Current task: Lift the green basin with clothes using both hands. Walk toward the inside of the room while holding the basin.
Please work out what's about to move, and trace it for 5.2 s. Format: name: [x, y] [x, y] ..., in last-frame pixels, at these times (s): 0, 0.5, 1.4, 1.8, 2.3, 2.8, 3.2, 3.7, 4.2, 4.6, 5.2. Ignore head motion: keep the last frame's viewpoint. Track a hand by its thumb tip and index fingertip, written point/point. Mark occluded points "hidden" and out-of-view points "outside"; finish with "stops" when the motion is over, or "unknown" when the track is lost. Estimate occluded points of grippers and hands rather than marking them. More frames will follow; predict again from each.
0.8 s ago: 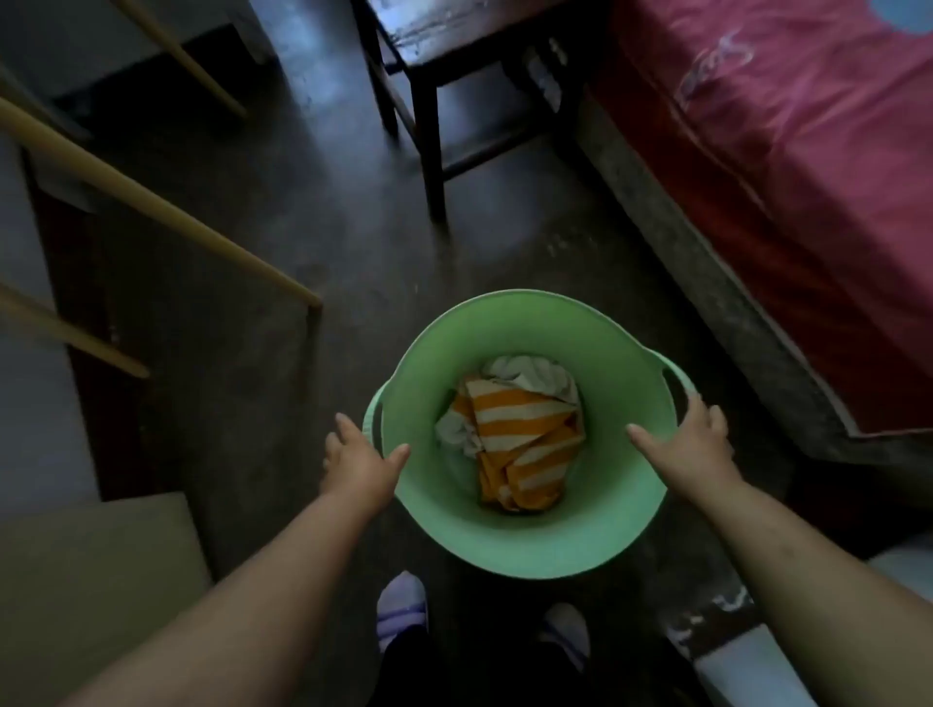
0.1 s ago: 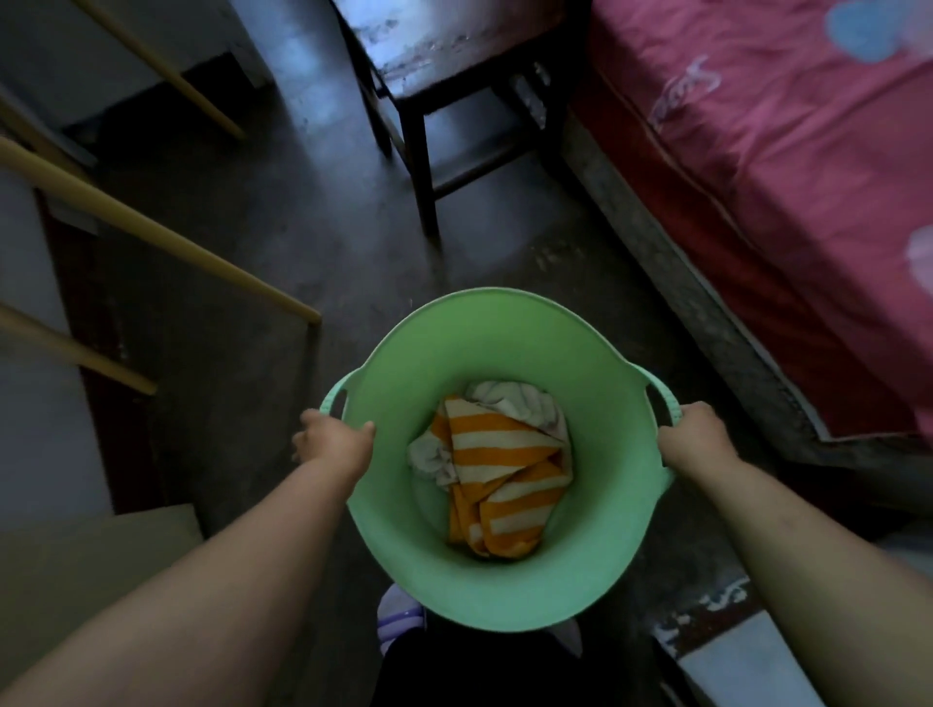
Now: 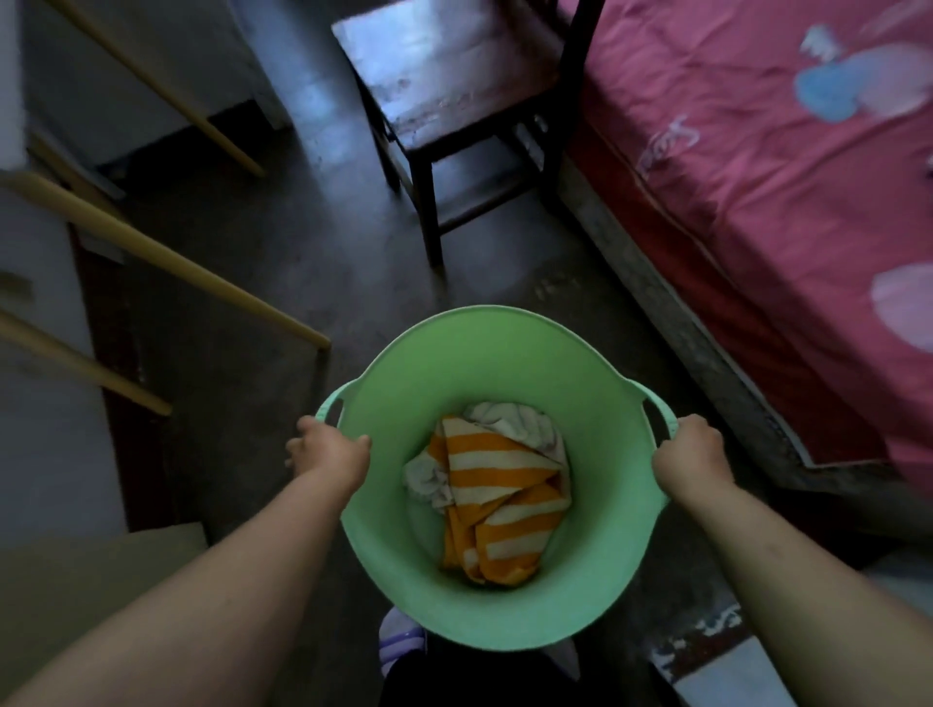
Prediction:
green plastic basin with clothes: [499, 477] [441, 297] outside outside outside outside outside outside outside outside outside
left hand: [366, 439]/[308, 429] [211, 240]/[105, 196] outside outside outside outside outside outside outside outside outside
right hand: [672, 451]/[680, 436] [756, 173]/[739, 135] outside outside outside outside outside outside outside outside outside

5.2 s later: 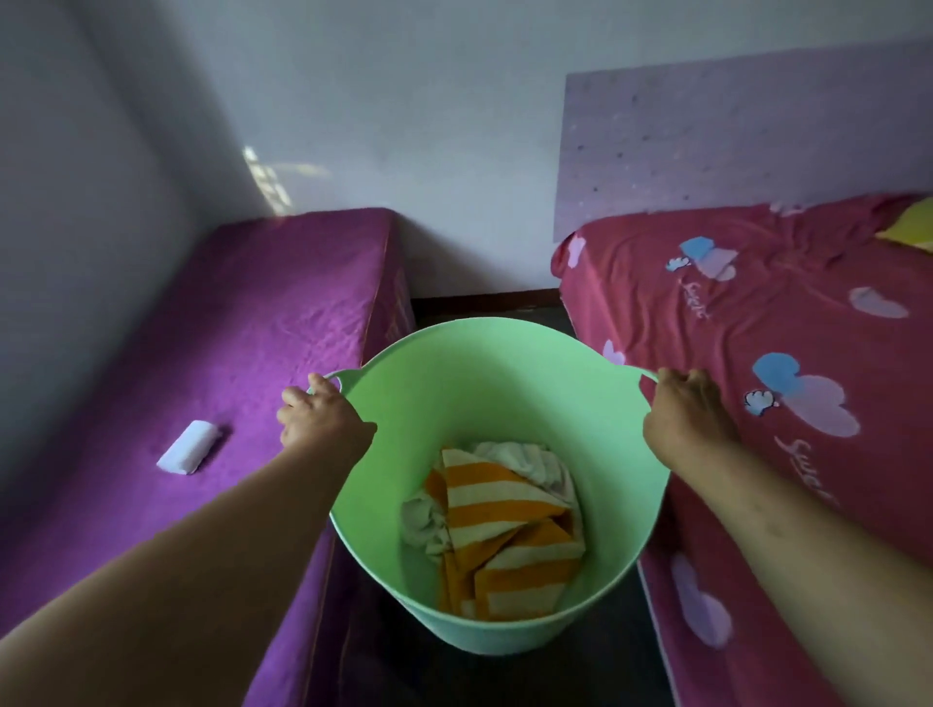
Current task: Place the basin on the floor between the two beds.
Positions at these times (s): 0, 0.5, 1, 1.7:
green plastic basin with clothes: [499, 480] [481, 309] [477, 249] [484, 254]
left hand: [378, 423]/[307, 374] [411, 278]/[369, 246] [429, 242]/[400, 221] [447, 255]/[422, 246]
right hand: [666, 400]/[670, 385] [586, 273]/[589, 266] [549, 231]/[555, 225] [540, 245]/[546, 242]

